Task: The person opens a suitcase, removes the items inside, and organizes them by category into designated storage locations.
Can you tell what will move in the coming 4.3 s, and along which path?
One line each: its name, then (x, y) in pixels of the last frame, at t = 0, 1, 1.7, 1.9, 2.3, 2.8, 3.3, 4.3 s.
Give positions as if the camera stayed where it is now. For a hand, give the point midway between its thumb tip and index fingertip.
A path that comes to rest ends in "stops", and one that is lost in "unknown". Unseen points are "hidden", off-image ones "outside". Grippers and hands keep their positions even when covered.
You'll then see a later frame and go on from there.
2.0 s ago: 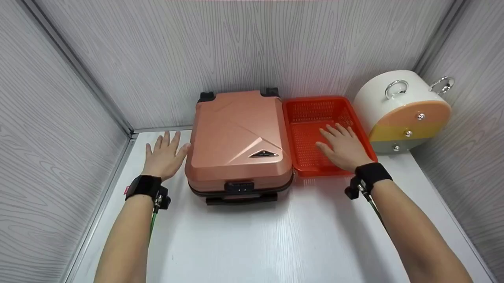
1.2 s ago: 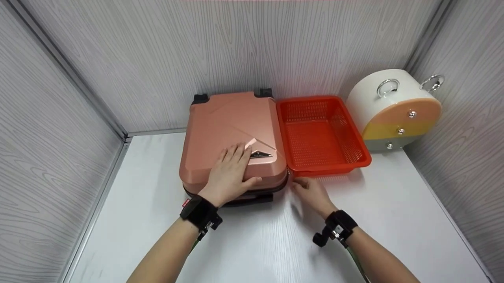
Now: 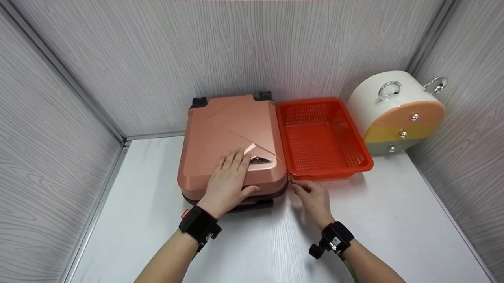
right hand: (289, 181) (285, 195) (263, 204) (271, 200) (281, 167) (268, 166) (266, 166) (260, 169)

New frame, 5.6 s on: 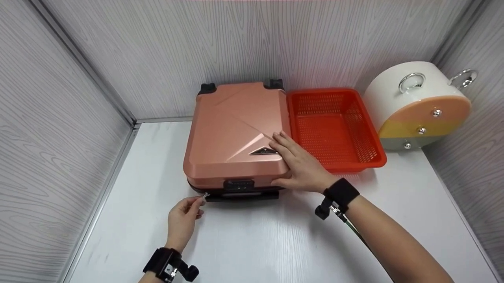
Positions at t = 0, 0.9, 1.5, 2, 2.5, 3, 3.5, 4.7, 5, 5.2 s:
rose-gold hard-shell suitcase: (239, 140) (239, 141) (239, 140) (238, 140) (240, 140) (239, 140) (232, 147) (216, 145) (220, 137) (223, 133)
left hand: (199, 195) (177, 175) (180, 151) (175, 146) (198, 139) (207, 151) (207, 168) (192, 157) (208, 147) (215, 142)
right hand: (268, 158) (267, 159) (267, 159) (267, 159) (267, 159) (268, 160) (271, 159) (267, 118) (259, 138) (259, 140)

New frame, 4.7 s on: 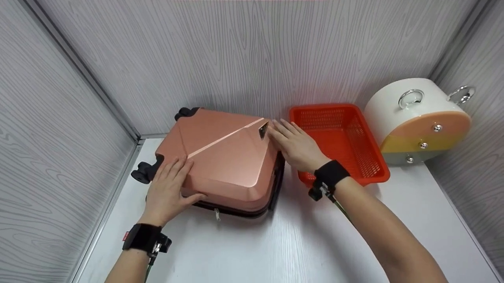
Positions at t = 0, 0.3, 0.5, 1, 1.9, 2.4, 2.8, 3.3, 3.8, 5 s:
rose-gold hard-shell suitcase: (219, 161) (223, 153) (226, 150) stops
left hand: (196, 174) (211, 163) (219, 158) (228, 180) (237, 193) (224, 194) (204, 195) (179, 193) (167, 186) (198, 160)
right hand: (269, 134) (262, 154) (261, 156) unknown

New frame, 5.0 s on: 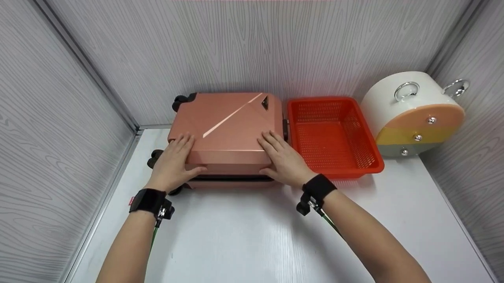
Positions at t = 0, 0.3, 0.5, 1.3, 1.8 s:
left hand: (196, 148) (197, 148) (199, 150) (202, 161) (181, 155)
right hand: (256, 151) (257, 150) (259, 148) (274, 133) (276, 131)

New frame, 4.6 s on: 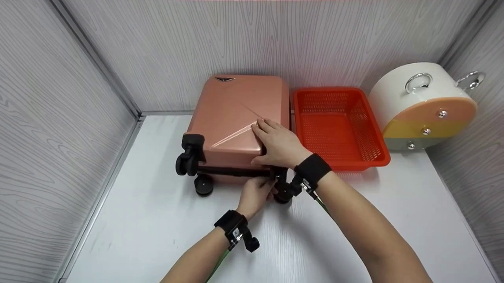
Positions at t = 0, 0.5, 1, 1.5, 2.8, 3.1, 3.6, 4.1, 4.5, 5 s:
rose-gold hard-shell suitcase: (239, 130) (240, 129) (241, 130) (242, 130) (245, 130) (244, 130) (244, 130) (237, 123) (229, 127) (205, 129)
left hand: (272, 179) (232, 178) (196, 176) (182, 166) (206, 126) (222, 138) (220, 136) (219, 144) (181, 137) (134, 134)

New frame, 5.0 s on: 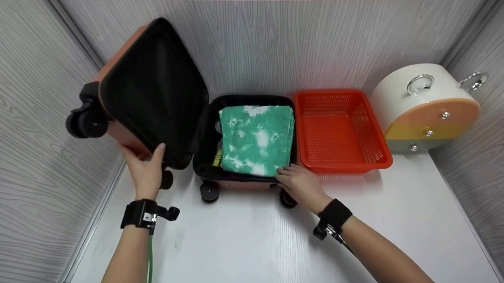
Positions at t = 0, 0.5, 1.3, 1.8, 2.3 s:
rose-gold hard-shell suitcase: (206, 132) (198, 136) (202, 140) stops
left hand: (136, 139) (137, 149) (143, 167) (130, 160) (254, 165)

